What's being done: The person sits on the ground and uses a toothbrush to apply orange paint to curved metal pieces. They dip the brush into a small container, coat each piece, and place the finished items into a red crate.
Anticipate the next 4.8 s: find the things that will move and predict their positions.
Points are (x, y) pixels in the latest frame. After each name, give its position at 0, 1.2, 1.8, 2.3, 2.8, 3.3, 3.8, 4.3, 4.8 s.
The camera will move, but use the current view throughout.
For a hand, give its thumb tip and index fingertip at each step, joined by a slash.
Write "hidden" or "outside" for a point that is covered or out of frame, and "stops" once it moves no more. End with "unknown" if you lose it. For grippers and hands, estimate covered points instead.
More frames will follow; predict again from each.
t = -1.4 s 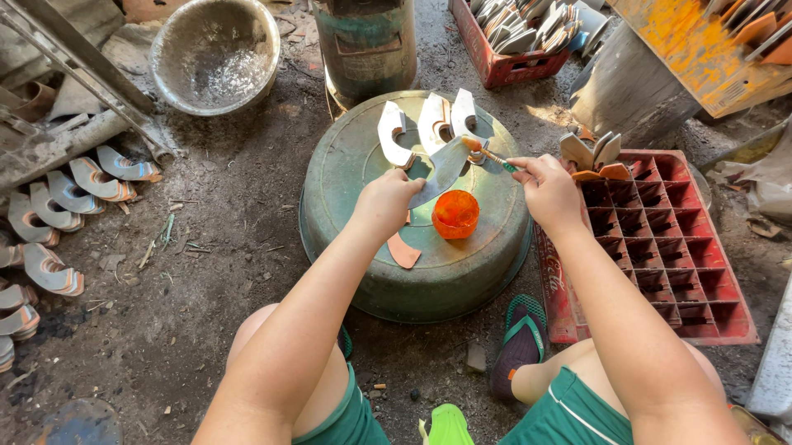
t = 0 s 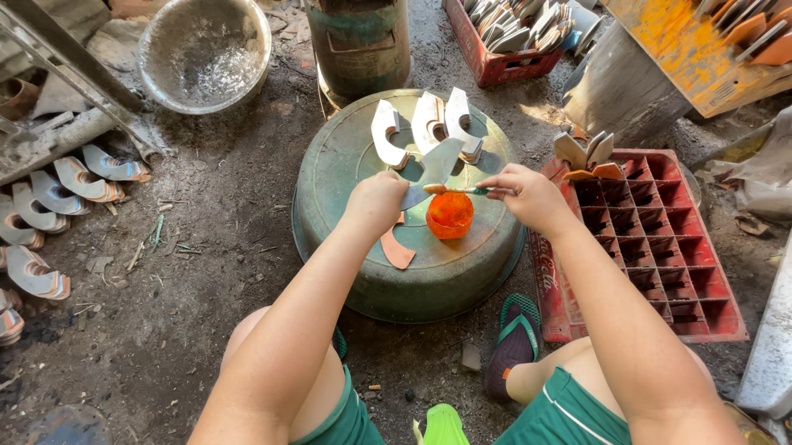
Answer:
curved gray metal piece: (434, 168) (432, 160) (442, 158) (433, 159) (426, 154) (408, 142) (397, 146) (391, 159) (385, 162)
green paint-stained toothbrush: (470, 190) (473, 159) (490, 147) (461, 167) (453, 181) (436, 185) (475, 212) (475, 195) (504, 187)
left hand: (395, 204)/(403, 194) (403, 202)/(397, 150) (403, 202)/(413, 175) (399, 193)/(408, 182) (391, 195)/(400, 178) (397, 194)/(389, 163) (397, 153)/(404, 155) (381, 184)/(401, 178) (369, 183)/(392, 174)
right hand: (492, 194)/(480, 182) (496, 174)/(488, 160) (504, 166)/(498, 153) (488, 177)/(481, 165) (479, 190)/(471, 177) (462, 189)/(452, 178) (487, 208)/(490, 208) (486, 192)/(489, 195) (524, 199)/(521, 194)

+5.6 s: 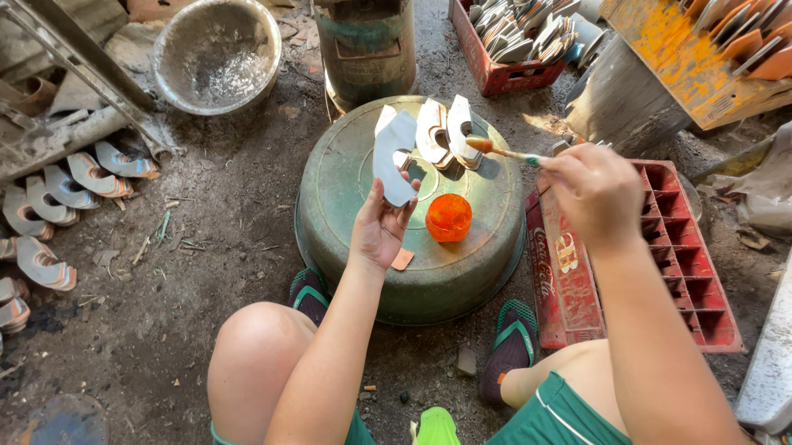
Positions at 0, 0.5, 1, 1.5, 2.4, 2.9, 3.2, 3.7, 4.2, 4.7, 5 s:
curved gray metal piece: (387, 157) (394, 161) (421, 165) (424, 167) (421, 168) (427, 169) (428, 168) (423, 167) (424, 168) (413, 165) (408, 165)
green paint-stained toothbrush: (517, 156) (516, 188) (495, 151) (494, 151) (459, 184) (478, 163) (512, 152) (487, 171) (487, 162) (475, 216) (460, 219)
left hand: (375, 180)/(396, 173) (378, 184)/(400, 174) (402, 193)/(424, 184) (406, 196)/(428, 187) (399, 196)/(424, 193) (398, 197)/(425, 194) (394, 193)/(423, 191) (393, 192)/(421, 190) (396, 194)/(422, 193) (391, 189)/(414, 187) (387, 189)/(412, 187)
right hand: (543, 169)/(546, 166) (530, 191)/(522, 196) (506, 176)/(505, 155) (498, 175)/(498, 158) (476, 198)/(474, 183) (497, 187)/(491, 170) (528, 173)/(526, 155) (500, 189)/(496, 174) (502, 181)/(498, 167) (482, 212)/(488, 214) (472, 214)/(470, 216)

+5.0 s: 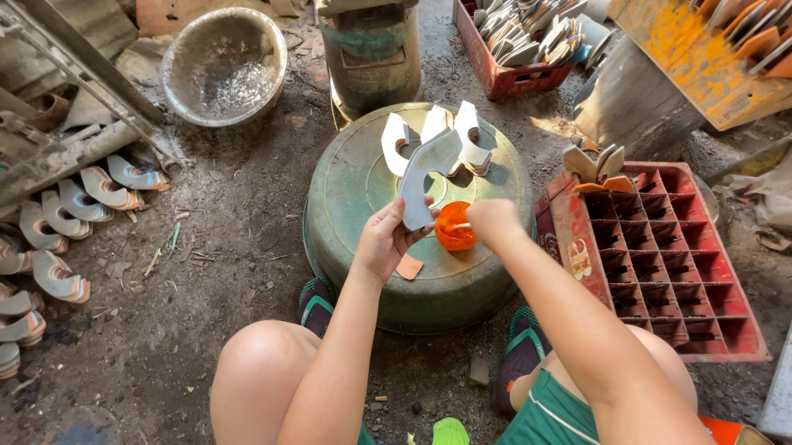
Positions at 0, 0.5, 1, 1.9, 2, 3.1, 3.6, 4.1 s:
curved gray metal piece: (418, 173) (412, 171) (429, 175) (424, 164) (424, 165) (442, 168) (439, 172) (436, 175)
green paint-stained toothbrush: (470, 225) (531, 200) (507, 172) (479, 181) (477, 180) (511, 146) (484, 169) (458, 196)
left hand: (398, 197)/(423, 195) (389, 196)/(416, 188) (402, 201)/(428, 196) (403, 199)/(428, 188) (404, 199)/(428, 189) (416, 202)/(441, 195) stops
right hand: (482, 220)/(480, 222) (547, 198)/(540, 207) (523, 194)/(521, 178) (492, 199)/(493, 183) (489, 199)/(489, 185) (518, 171)/(523, 157) (497, 190)/(498, 175) (482, 209)/(478, 196)

